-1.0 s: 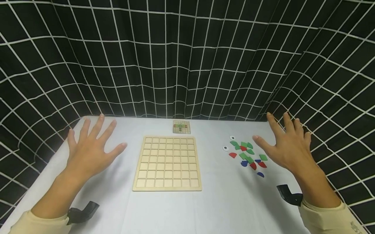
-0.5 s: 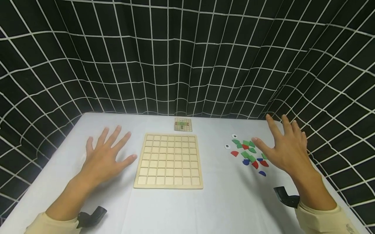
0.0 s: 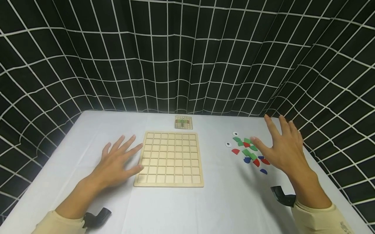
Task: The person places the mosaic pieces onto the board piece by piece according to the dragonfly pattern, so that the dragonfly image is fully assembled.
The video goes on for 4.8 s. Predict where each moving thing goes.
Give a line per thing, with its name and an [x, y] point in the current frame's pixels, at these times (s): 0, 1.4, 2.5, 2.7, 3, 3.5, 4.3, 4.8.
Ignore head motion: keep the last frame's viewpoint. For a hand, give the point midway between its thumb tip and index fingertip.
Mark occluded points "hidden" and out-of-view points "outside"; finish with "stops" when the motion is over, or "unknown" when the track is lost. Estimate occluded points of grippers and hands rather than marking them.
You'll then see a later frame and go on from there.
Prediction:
white round eye piece: [229, 144] [229, 144] [229, 144] [229, 144] [229, 144] [229, 145] [230, 139] [222, 133]
left hand: [145, 155] [149, 168] stops
right hand: [264, 128] [257, 129] [241, 134] [239, 136] [236, 140] [232, 143] [233, 139] [223, 134]

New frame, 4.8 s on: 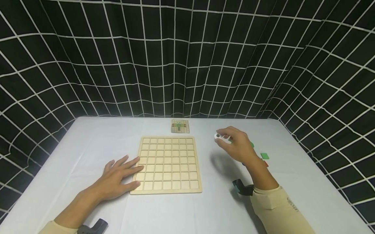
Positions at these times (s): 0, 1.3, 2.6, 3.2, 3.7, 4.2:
white round eye piece: [218, 136] [169, 134] [161, 145] stops
right hand: [220, 136] [171, 135] [162, 145] [164, 141] [169, 142] [189, 141]

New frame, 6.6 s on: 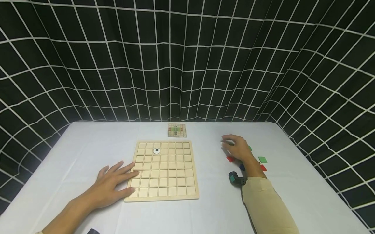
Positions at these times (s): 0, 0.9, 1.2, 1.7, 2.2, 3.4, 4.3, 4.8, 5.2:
white round eye piece: hidden [223, 144] [222, 137] [221, 129] [205, 128] [165, 135] [164, 148] [164, 151] [164, 151]
right hand: [227, 141] [227, 143] [225, 138] [224, 129] [208, 129] [167, 134] [166, 148] stops

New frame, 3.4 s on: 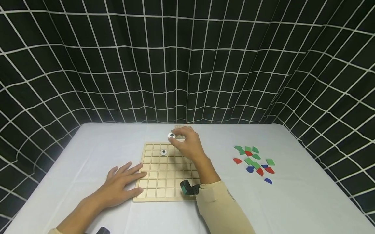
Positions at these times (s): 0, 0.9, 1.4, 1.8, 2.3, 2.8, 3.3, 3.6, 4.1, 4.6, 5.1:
white round eye piece: [172, 136] [171, 149] [170, 153] stops
right hand: [174, 136] [173, 150] [173, 152] [173, 150] [177, 142] [190, 142] [225, 132] [237, 130] [245, 134] [247, 143] [246, 149]

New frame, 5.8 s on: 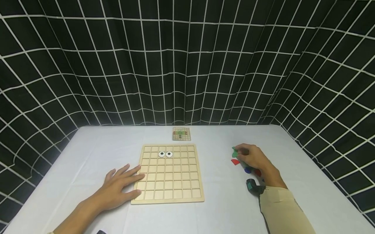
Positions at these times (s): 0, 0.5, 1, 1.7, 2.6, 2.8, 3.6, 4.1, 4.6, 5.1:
green quarter-circle piece: [236, 154] [235, 155] [235, 152] [232, 142] [201, 143] [192, 144] [165, 148] [161, 150] [162, 159] [161, 161]
right hand: [240, 153] [239, 155] [240, 151] [236, 142] [204, 143] [196, 144] [169, 148] [165, 151] [165, 158] [165, 160]

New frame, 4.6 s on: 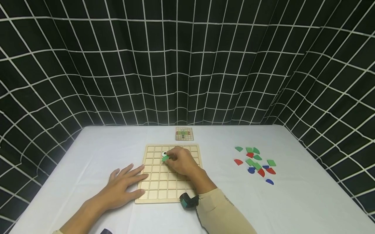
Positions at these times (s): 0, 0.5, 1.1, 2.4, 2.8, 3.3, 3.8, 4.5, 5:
right hand: [169, 158] [168, 160] [169, 151] [219, 138] [232, 136] [242, 139] [243, 147] [240, 152] [240, 152]

